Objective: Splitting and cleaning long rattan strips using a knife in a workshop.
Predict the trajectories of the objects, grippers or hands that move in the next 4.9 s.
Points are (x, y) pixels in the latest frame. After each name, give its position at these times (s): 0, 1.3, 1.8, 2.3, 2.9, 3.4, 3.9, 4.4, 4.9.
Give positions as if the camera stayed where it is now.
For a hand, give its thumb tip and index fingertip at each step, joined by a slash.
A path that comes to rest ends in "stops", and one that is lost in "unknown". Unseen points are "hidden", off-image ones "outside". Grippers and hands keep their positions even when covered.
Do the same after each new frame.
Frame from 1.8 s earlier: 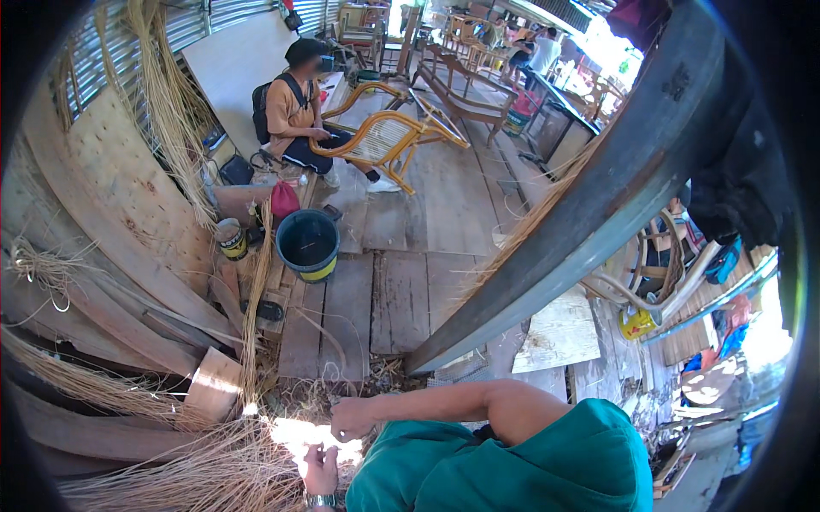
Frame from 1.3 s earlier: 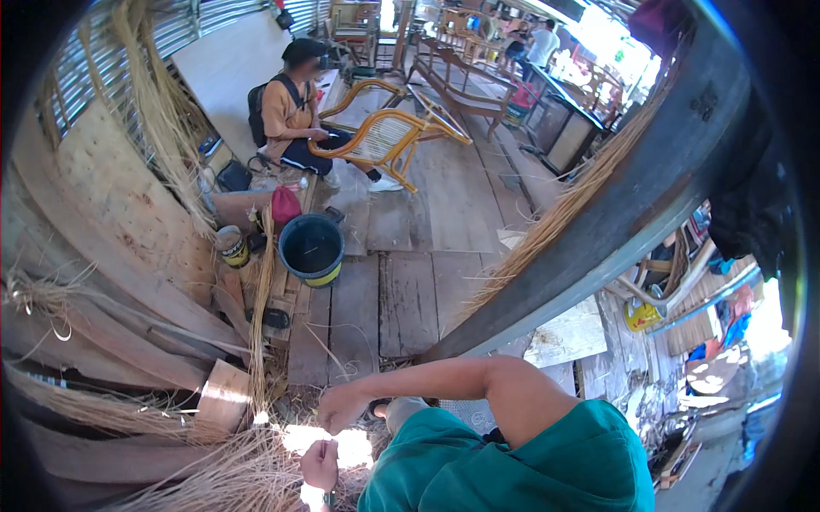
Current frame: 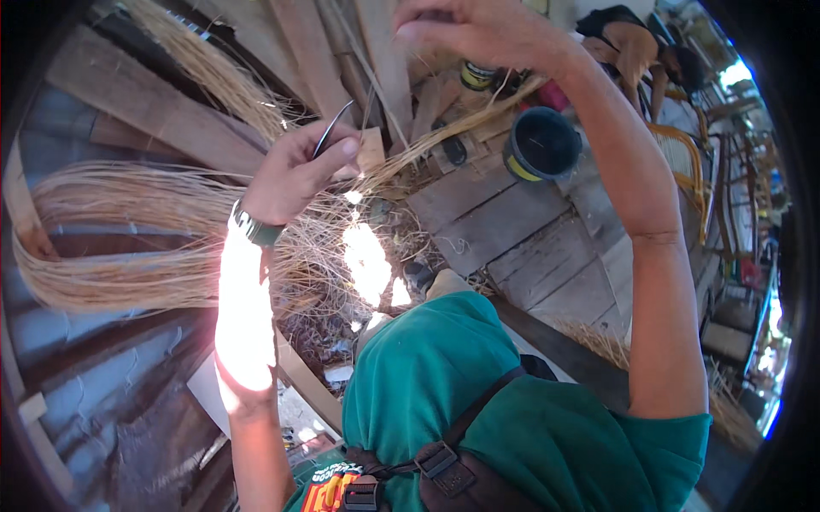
small knife: (329, 131) (40, 370) hidden (220, 323) hidden hidden hidden hidden hidden
long thin rattan strip: (375, 83) (65, 128) hidden (129, 140) (250, 149) hidden hidden hidden hidden
left hand: (345, 143)/(352, 138) (42, 355)/(46, 344) unknown
right hand: (427, 23)/(419, 19) outside (177, 33)/(182, 36) (202, 141)/(204, 145) (378, 195)/(389, 193) (426, 199)/(437, 198) (323, 305)/(327, 299) (312, 403)/(315, 396) (354, 461)/(352, 458)

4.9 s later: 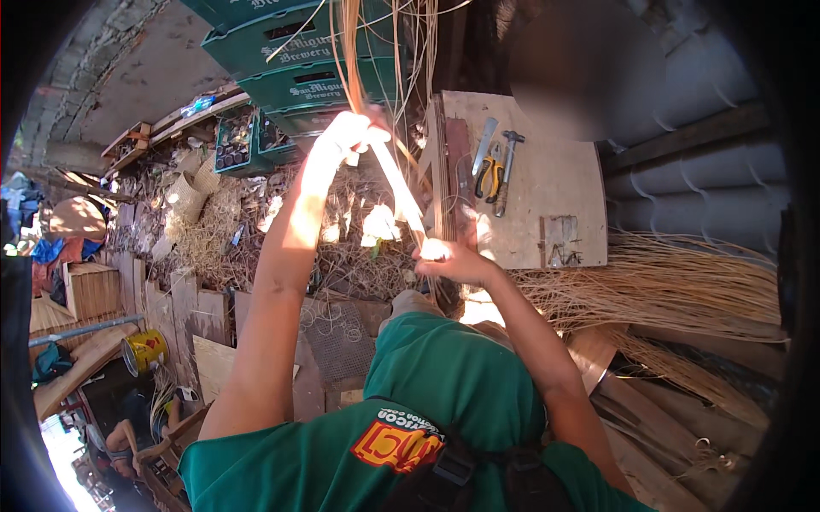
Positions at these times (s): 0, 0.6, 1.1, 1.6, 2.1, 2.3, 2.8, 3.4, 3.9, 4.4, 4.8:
small knife: hidden hidden (485, 276) (489, 274) (490, 253) (490, 249) (495, 261) (497, 275) (481, 280) hidden hidden
long thin rattan strip: hidden hidden hidden hidden hidden hidden hidden hidden (499, 300) (490, 286) (502, 323)
loose bundle of rattan strips: (356, 83) (580, 184) (648, 323) (614, 257) (597, 200) (583, 172) (538, 159) (522, 145) (493, 124) (455, 56) (470, 34)
left hand: (369, 111)/(374, 125) (377, 203)/(373, 204) (500, 293)/(500, 296) (509, 286)/(501, 286) (513, 266)/(499, 269) (512, 263)/(499, 265) (513, 275)/(501, 277) (515, 287)/(503, 291) (493, 287)/(486, 294) (479, 291)/(473, 290) (459, 179)/(457, 183)
right hand: (424, 269)/(416, 253) (481, 281)/(477, 281) (508, 309)/(502, 310) (528, 310)/(537, 293) (516, 322)/(510, 321) (519, 317)/(511, 318) (520, 311)/(513, 310) (518, 308)/(516, 299) (504, 316)/(502, 315) (507, 319)/(501, 324) (523, 405)/(524, 405)

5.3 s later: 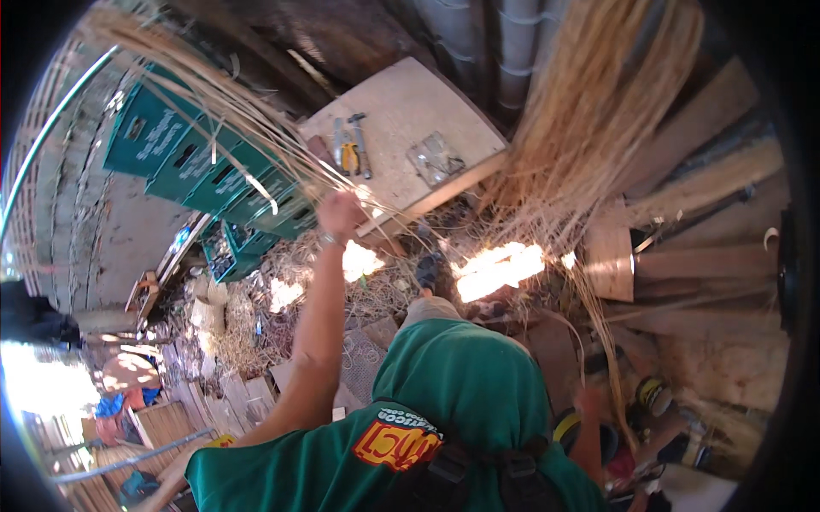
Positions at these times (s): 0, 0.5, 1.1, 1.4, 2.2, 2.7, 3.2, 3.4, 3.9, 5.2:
long thin rattan strip: (442, 253) (520, 276) (490, 235) (569, 336) (511, 279) (547, 444) (539, 413) (537, 388) (529, 327) (586, 222)
loose bundle of rattan strips: (224, 102) (201, 62) stops
left hand: (350, 197)/(350, 199) (494, 237)/(496, 234) (440, 113)/(445, 125) (471, 75)/(465, 89) (620, 155)/(634, 157) (574, 144)/(593, 143) (533, 154)/(552, 151) (528, 219)/(538, 219) (439, 98)/(433, 96) outside
right hand: (580, 391)/(584, 389) (549, 309)/(548, 305) (625, 402)/(621, 406) (586, 393)/(586, 396) (510, 295)/(513, 296) (509, 491)/(506, 493) (552, 282)/(551, 286) (539, 257)/(541, 250) (540, 399)/(539, 398) (559, 316)/(554, 318)

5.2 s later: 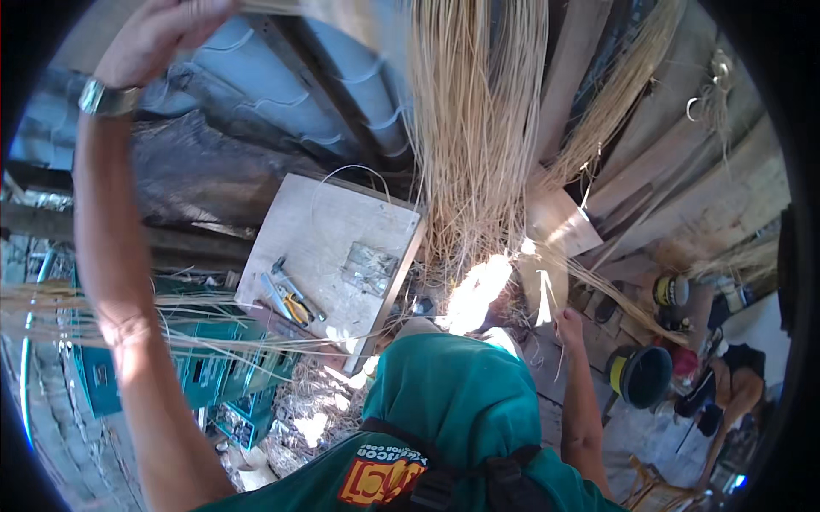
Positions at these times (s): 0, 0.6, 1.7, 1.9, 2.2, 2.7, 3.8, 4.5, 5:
small knife: hidden hidden hidden hidden (328, 294) (366, 284) (321, 265) (345, 275) (363, 282)
long thin rattan strip: (538, 262) (305, 224) (259, 223) (263, 174) (316, 202) (304, 230) (306, 233) (314, 239) (314, 245)
left hand: (206, 6)/(212, 14) (349, 294)/(350, 304) (214, 214)/(206, 216) (288, 271)/(276, 266) (333, 287)/(336, 290) (367, 283)/(370, 275) (336, 260)/(337, 260) (330, 278)/(340, 287) (362, 286)/(362, 292)
right hand: (555, 313)/(552, 317) (390, 283)/(395, 289) (376, 260)/(380, 265) (396, 263)/(400, 264) (387, 277)/(388, 278) (397, 276)/(399, 280) (391, 292)/(393, 294) (410, 295)/(410, 297) (408, 296)/(410, 298)

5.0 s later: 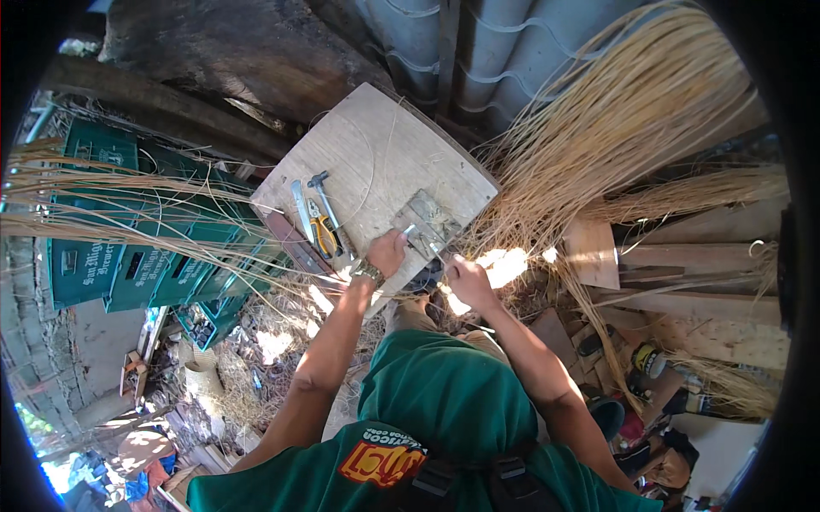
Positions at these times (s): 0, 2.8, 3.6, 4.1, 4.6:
long thin rattan strip: (372, 173) (444, 249) (496, 316) (428, 259) (506, 343)
right hand: (451, 268)/(452, 270) (499, 326)/(496, 307) (554, 392)/(558, 392) (444, 264)/(445, 265) (557, 403)/(560, 402)

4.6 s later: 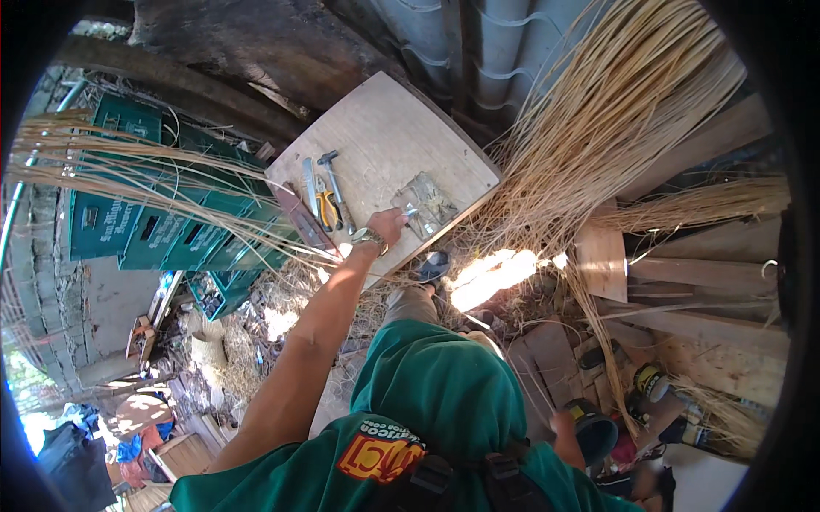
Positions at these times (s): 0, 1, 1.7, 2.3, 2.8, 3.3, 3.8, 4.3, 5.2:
small knife: (409, 214) hidden hidden hidden (370, 275) (378, 253) (385, 231) (393, 208) (383, 196)
long thin rattan strip: (506, 346) (510, 309) (537, 352) (580, 309) (525, 348) (449, 294) (376, 176) (314, 81) (351, 158)
left hand: (407, 217)/(401, 218) (425, 259)/(429, 250) (439, 198)/(442, 198) (534, 316)/(546, 276) (376, 287)/(369, 286) (423, 280)/(418, 271) (229, 83)/(227, 80) (412, 210)/(418, 221) (400, 199)/(397, 195)
right hand: (549, 414)/(553, 413) (553, 396)/(544, 401) (523, 409)/(513, 413) (553, 323)/(548, 322) (643, 378)/(636, 382) (486, 312)/(480, 300) (547, 322)/(544, 312) (435, 233)/(434, 236) (439, 244)/(440, 240)

